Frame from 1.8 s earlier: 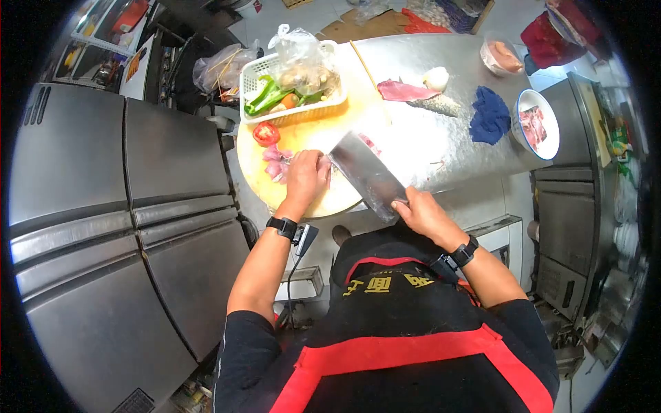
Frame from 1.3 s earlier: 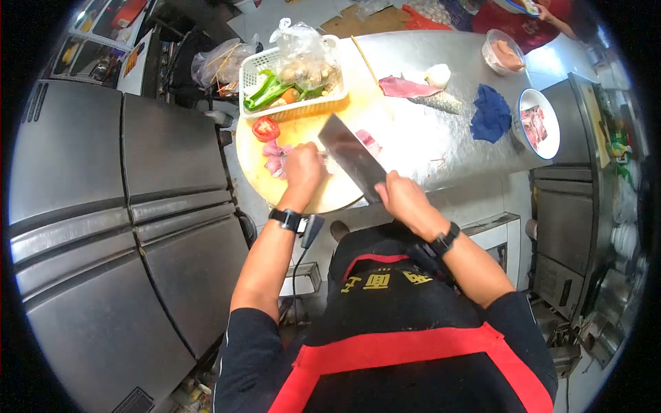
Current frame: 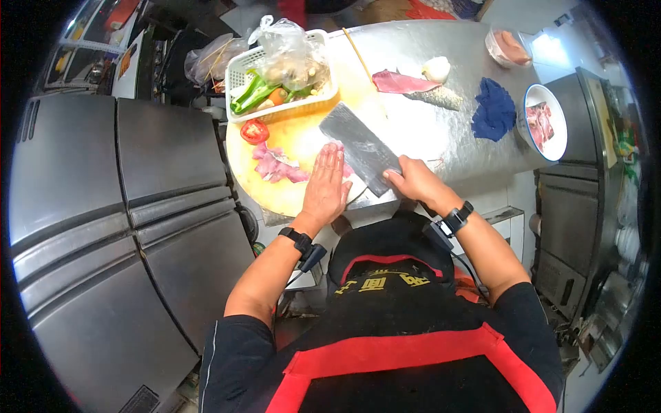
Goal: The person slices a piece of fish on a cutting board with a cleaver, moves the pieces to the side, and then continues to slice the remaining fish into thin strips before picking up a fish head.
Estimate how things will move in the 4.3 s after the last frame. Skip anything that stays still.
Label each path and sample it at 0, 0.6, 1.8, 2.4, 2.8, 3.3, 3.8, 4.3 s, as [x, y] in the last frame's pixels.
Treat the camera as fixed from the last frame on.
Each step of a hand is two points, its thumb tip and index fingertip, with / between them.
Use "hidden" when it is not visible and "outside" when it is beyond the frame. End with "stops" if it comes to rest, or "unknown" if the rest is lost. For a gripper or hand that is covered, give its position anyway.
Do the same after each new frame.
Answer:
steel cleaver: [362, 148] [372, 163] [389, 197] [370, 175] [344, 162] [356, 180] [360, 183] [392, 158]
short pink piece of fish: [342, 160] [357, 175] [342, 187] stops
left hand: [348, 183]/[340, 151] [339, 164]/[346, 150] [326, 173]/[325, 171] [317, 169]/[310, 163] [319, 167]/[316, 168] [328, 183]/[329, 171] [288, 166]/[288, 156] [334, 167]/[323, 151]
right hand: [386, 175]/[401, 171] [394, 191]/[408, 186] [417, 227]/[431, 222] [396, 207]/[411, 205] [370, 193]/[383, 190] [382, 210]/[396, 207] [387, 210]/[402, 207] [417, 189]/[431, 190]

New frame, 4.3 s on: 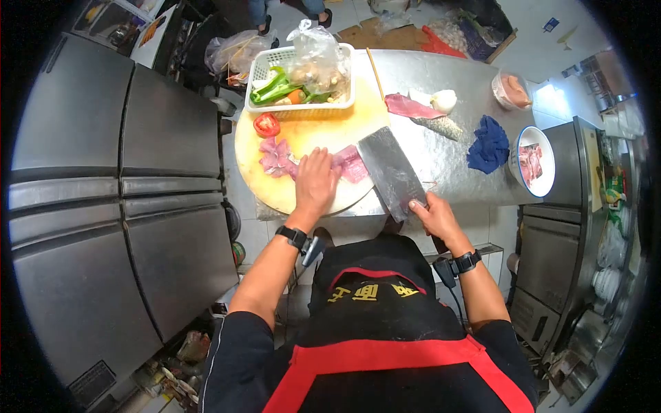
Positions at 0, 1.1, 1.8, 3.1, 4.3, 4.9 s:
steel cleaver: [391, 173] [380, 181] [369, 175] [360, 164] [389, 190] [378, 176]
short pink piece of fish: [351, 163] [351, 163] [340, 164] [343, 179] [349, 166] [351, 174]
left hand: [337, 171]/[330, 155] [326, 183]/[320, 154] [339, 185]/[344, 154] [338, 171]/[339, 169] [306, 161]/[307, 146] [347, 187]/[351, 158]
right hand: [411, 204]/[423, 208] [388, 219]/[395, 225] [376, 210]/[390, 216] [368, 195]/[379, 198] [398, 227]/[411, 231] [391, 209]/[405, 213]

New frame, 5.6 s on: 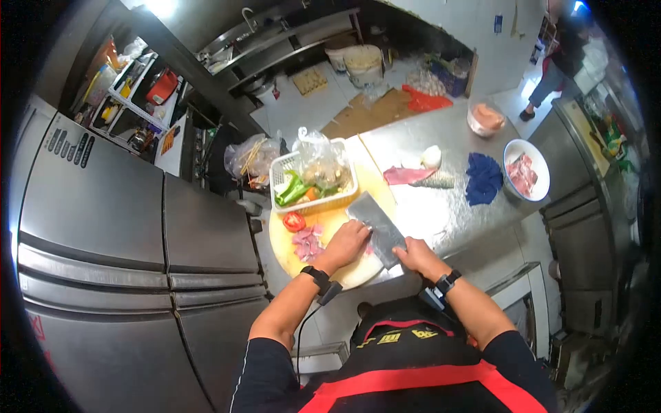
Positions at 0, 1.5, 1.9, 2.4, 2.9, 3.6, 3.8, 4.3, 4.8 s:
steel cleaver: [377, 228] [415, 231] [414, 243] [412, 246] [408, 250] [398, 243] [389, 236] stops
short pink piece of fish: [369, 248] [381, 249] [384, 249] [377, 241] [382, 245] [379, 246] [378, 247] [378, 251] [377, 253]
left hand: [365, 241]/[369, 231] [378, 250]/[373, 243] [381, 246]/[377, 243] [361, 239]/[364, 222] [377, 260]/[378, 238] unknown
right hand: [394, 251]/[406, 249] [427, 259]/[434, 260] [428, 266]/[433, 268] [428, 269]/[431, 271] [424, 273]/[430, 273] [415, 265]/[427, 265] [407, 259]/[419, 259] [406, 255]/[418, 252] [409, 259]/[422, 256]

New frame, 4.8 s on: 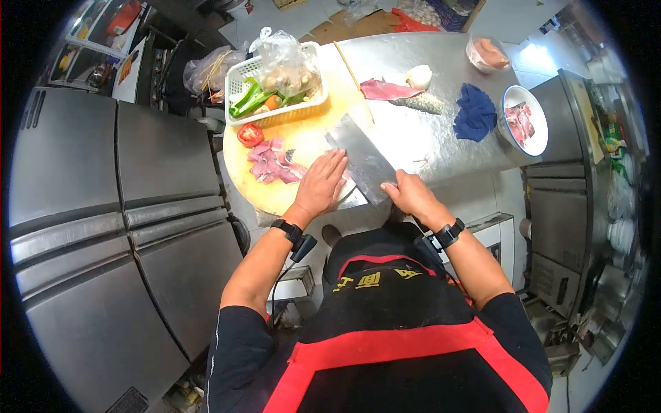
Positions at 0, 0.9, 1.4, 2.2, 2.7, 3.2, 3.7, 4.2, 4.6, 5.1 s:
steel cleaver: [362, 159] [394, 179] [331, 166] [369, 157] [460, 165] [484, 166] [475, 156] [448, 162] [392, 205] [378, 208]
short pink piece of fish: [345, 176] [331, 174] hidden hidden hidden hidden hidden hidden hidden hidden
long pink fish fillet with skin: [400, 94] [400, 94] [400, 94] [400, 94] [400, 94] [416, 100] [326, 145] [312, 167] stops
pile of pink fish slices: [274, 163] [274, 163] [284, 166] [358, 126] [343, 115] stops
left hand: [343, 180]/[346, 162] [334, 182]/[327, 166] [271, 164]/[248, 152] [374, 141]/[370, 117] [392, 115]/[392, 98] [408, 95]/[408, 93] [307, 141]/[316, 125] [289, 153]/[292, 152] [288, 191]/[276, 187] [281, 189]/[274, 184]
right hand: [383, 187]/[398, 185] [412, 206]/[422, 208] [345, 198]/[362, 202] [371, 173]/[385, 175] [470, 204]/[470, 201] [487, 203]/[485, 204] [476, 194]/[477, 196] [452, 201]/[455, 205] [384, 247]/[387, 250] [377, 250]/[381, 251]

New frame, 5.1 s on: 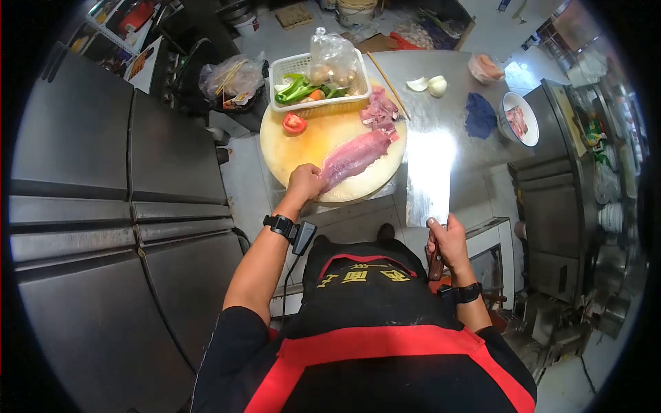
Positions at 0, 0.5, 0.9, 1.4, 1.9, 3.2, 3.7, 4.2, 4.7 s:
steel cleaver: [429, 181] [452, 175] [450, 185] [344, 202] [335, 191] [328, 188] [326, 199] [341, 198] [336, 192]
long pink fish fillet with skin: [354, 157] [392, 130] [358, 166] stops
left hand: [323, 176]/[315, 172] [391, 122]/[391, 124] [318, 163]/[316, 166] [282, 191]/[285, 170] [301, 201]/[309, 177] [304, 191]/[314, 171] [303, 191]/[310, 170] [302, 176]/[307, 155] [309, 191]/[317, 169]
right hand: [431, 217]/[432, 221] [449, 211]/[450, 215] [444, 220]/[444, 223] [343, 239]/[348, 240] [335, 220]/[344, 222] [328, 220]/[341, 228] [328, 231]/[342, 237] [340, 230]/[350, 238] [334, 223]/[344, 230]

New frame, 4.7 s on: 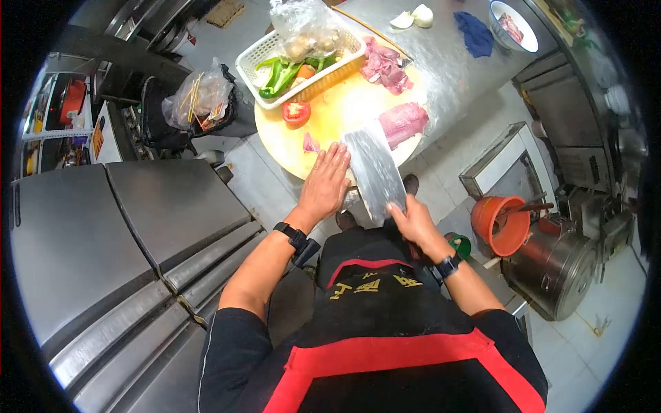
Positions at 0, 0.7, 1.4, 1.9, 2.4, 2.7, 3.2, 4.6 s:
steel cleaver: [374, 168] [354, 137] [375, 183] [374, 180] [392, 173] [377, 146] [369, 141] [401, 188]
left hand: [346, 180]/[345, 153] [346, 176]/[343, 149] [344, 169]/[346, 159] [339, 172]/[338, 165] [355, 180]/[355, 155] [357, 183]/[356, 154] [357, 181]/[355, 151] [321, 142]/[319, 126]
right hand: [387, 202]/[398, 204] [369, 172]/[384, 174] [393, 216]/[409, 215] [394, 215]/[409, 213] [408, 209]/[421, 213] [392, 179]/[404, 180] [384, 173]/[399, 174] [419, 225]/[433, 223]

